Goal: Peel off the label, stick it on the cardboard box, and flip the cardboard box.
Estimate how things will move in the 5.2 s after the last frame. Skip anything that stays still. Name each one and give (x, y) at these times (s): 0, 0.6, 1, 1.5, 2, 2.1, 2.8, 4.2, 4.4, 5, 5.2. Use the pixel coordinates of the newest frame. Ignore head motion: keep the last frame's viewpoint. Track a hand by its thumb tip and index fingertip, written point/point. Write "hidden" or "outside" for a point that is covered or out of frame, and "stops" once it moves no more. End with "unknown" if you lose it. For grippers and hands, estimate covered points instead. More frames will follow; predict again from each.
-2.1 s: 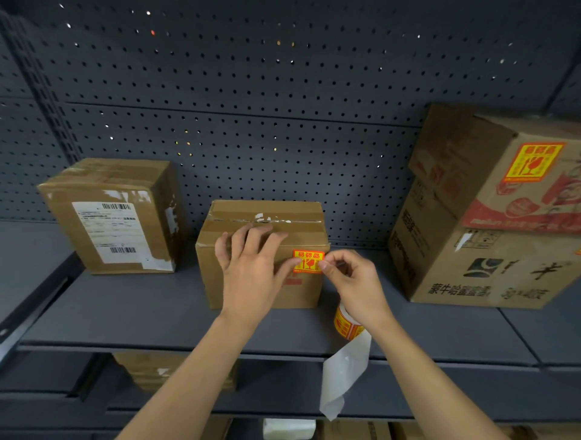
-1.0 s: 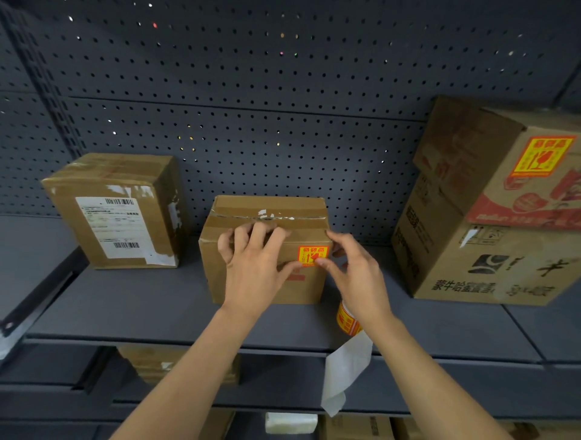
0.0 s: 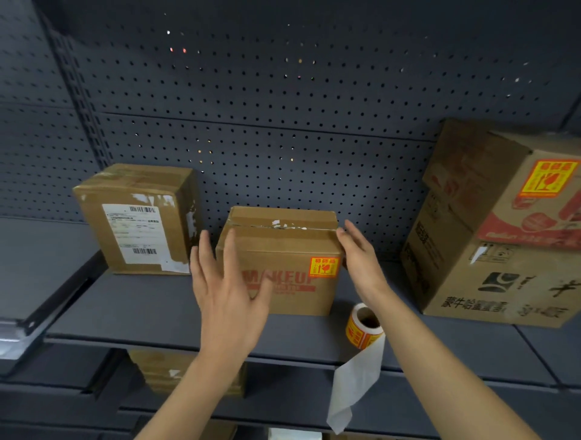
wide cardboard box with red MAKEUP print: (281, 261) (286, 263) (282, 263) (283, 266) (275, 269) (274, 270) (295, 265) (305, 260) stops
roll of fragile labels with trailing backing paper: (365, 327) (365, 327) (365, 327) (365, 327) (365, 327) (365, 327) (365, 327) (371, 327) stops
yellow and red fragile sticker: (324, 267) (287, 280) (280, 278) hidden hidden hidden hidden hidden hidden hidden hidden
left hand: (267, 271)/(233, 229) (263, 229)/(229, 215) (266, 257)/(243, 237) (255, 251)/(254, 239) (228, 241)/(214, 230) (228, 252)/(207, 236) (248, 265)/(245, 243) (373, 354)/(358, 347) (382, 353)/(362, 354) (358, 326)/(367, 321) (351, 335)/(362, 320)
right hand: (336, 228)/(345, 219) (309, 260)/(343, 236) (342, 233)/(345, 227) (317, 271)/(313, 254) (326, 272)/(315, 263) (346, 255)/(337, 246) (354, 234)/(348, 232) (395, 334)/(394, 317) (391, 341)/(394, 323) (386, 319)/(386, 307) (363, 323)/(367, 305)

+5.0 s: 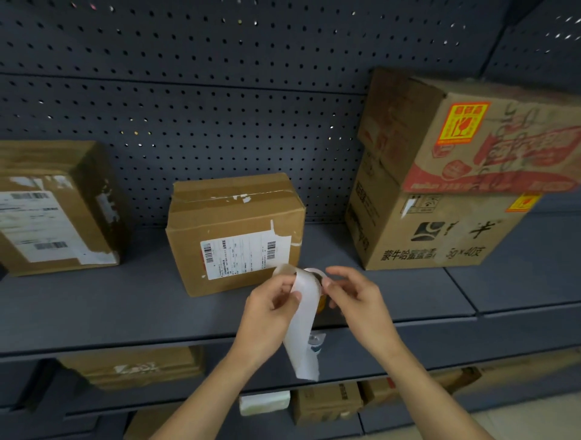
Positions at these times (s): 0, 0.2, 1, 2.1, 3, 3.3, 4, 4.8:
yellow and red fragile sticker: hidden (295, 275) (287, 300) (292, 274) (238, 287) (229, 288) (197, 266) (192, 248)
left hand: (298, 292)/(307, 286) (291, 302)/(301, 286) (287, 312)/(296, 309) (275, 348)/(263, 359) (226, 292)/(233, 290) (214, 285)/(219, 285) (184, 274)/(176, 256) (182, 244)/(176, 211)
right hand: (325, 281)/(325, 270) (303, 289)/(306, 271) (293, 312)/(284, 294) (310, 269)/(302, 265) (244, 304)/(245, 293) (247, 286)/(252, 274) (211, 267)/(207, 269) (206, 246)/(199, 249)

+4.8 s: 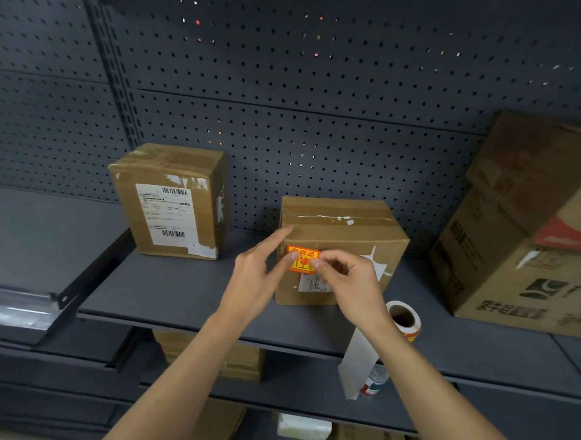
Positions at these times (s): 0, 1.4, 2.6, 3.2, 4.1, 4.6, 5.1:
wide cardboard box with red MAKEUP print: (340, 249) (340, 249) (340, 249) (340, 249) (338, 251) (367, 219) (438, 251)
yellow and red fragile sticker: (302, 259) (302, 255) (302, 255) (302, 255) (300, 255) (319, 241) (395, 288)
left hand: (296, 255)/(291, 223) (295, 248)/(292, 227) (295, 260)/(290, 228) (294, 262)/(289, 228) (296, 254)/(277, 226) (304, 228)/(295, 195) (400, 283)/(370, 232)
right hand: (314, 260)/(308, 262) (321, 248)/(324, 234) (307, 259)/(318, 239) (308, 259)/(319, 239) (402, 242)/(395, 236) (472, 228)/(439, 217) outside/(573, 265)

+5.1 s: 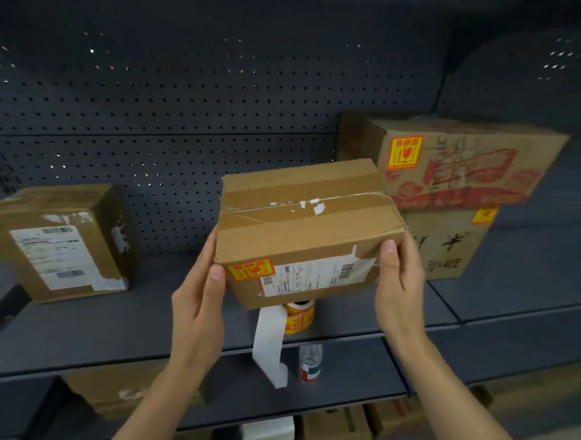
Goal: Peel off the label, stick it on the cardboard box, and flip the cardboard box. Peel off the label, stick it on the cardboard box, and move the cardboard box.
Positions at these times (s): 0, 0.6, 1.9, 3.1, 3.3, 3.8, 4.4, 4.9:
wide cardboard box with red MAKEUP print: (309, 233) (378, 282) (417, 282) (412, 285) stops
tall taped cardboard box with shipping label: (65, 242) (65, 242) (65, 242) (65, 242) (65, 242) (65, 242) (104, 239) (140, 239)
yellow and red fragile sticker: (251, 269) (325, 312) (394, 291) (400, 290) stops
left hand: (220, 261)/(219, 228) (301, 315)/(291, 268) (401, 300)/(369, 257) (352, 292)/(348, 271) (304, 296)/(306, 290) (97, 302)/(108, 298) (7, 261)/outside (79, 268)/(57, 248)
right hand: (390, 237)/(378, 221) (485, 282)/(455, 267) (496, 274)/(477, 270) (451, 269)/(447, 259) (376, 274)/(369, 266) (183, 286)/(187, 278) (81, 258)/(93, 238) (142, 244)/(142, 235)

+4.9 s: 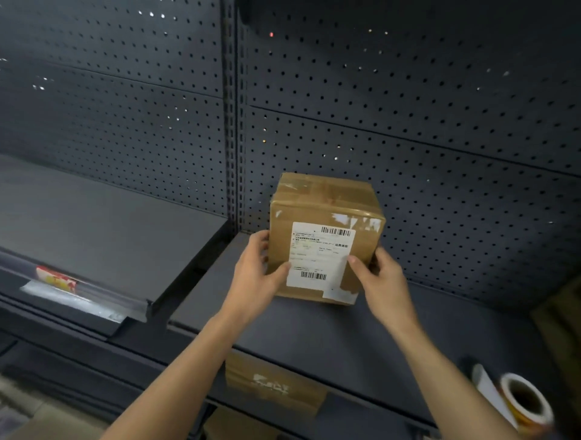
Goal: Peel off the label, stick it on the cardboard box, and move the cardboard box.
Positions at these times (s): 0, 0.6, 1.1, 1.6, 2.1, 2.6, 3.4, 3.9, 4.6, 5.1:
tall taped cardboard box with shipping label: (324, 239) (419, 279) (429, 284) stops
roll of fragile labels with trailing backing paper: (525, 405) (525, 405) (525, 405) (511, 398) (522, 405) (534, 408) (544, 396) (555, 401) (558, 413) (551, 418)
yellow and red fragile sticker: hidden hidden hidden hidden hidden (488, 421) (509, 416) (519, 409) (515, 395) (519, 393)
left hand: (290, 262)/(275, 233) (372, 301)/(360, 269) (366, 317)/(362, 316) (465, 392)/(487, 365) (457, 378)/(463, 383) (427, 364)/(432, 378) (485, 409)/(484, 418) (491, 396)/(503, 410) (506, 405)/(519, 410) (466, 388)/(469, 406)
right hand: (352, 256)/(352, 246) (449, 308)/(446, 294) (487, 359)/(490, 337) (488, 395)/(490, 377) (515, 410)/(497, 378) (492, 402)/(474, 389) (513, 395)/(501, 389) (520, 399)/(503, 390) (506, 407)/(494, 392) (537, 397)/(537, 401)

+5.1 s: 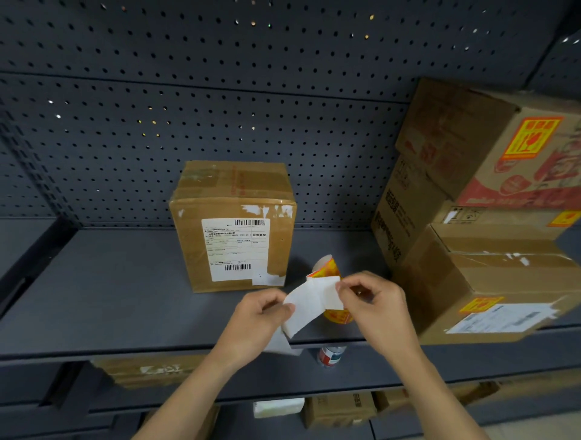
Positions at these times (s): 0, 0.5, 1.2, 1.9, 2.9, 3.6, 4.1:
roll of fragile labels with trailing backing paper: (337, 302) (332, 305) (311, 306) stops
yellow and red fragile sticker: (327, 292) (320, 268) (277, 280) (271, 259) (272, 241) (272, 219) (276, 216)
left hand: (292, 303)/(292, 318) (286, 334)/(293, 343) (266, 283)/(275, 284) (256, 258)/(262, 257) (238, 238)/(233, 223) (264, 215)/(249, 195) (265, 213)/(248, 194)
right hand: (340, 289)/(337, 293) (335, 266)/(333, 264) (278, 298)/(280, 289) (285, 263)/(283, 267) (289, 241)/(284, 244) (289, 218)/(283, 222) (292, 216)/(288, 219)

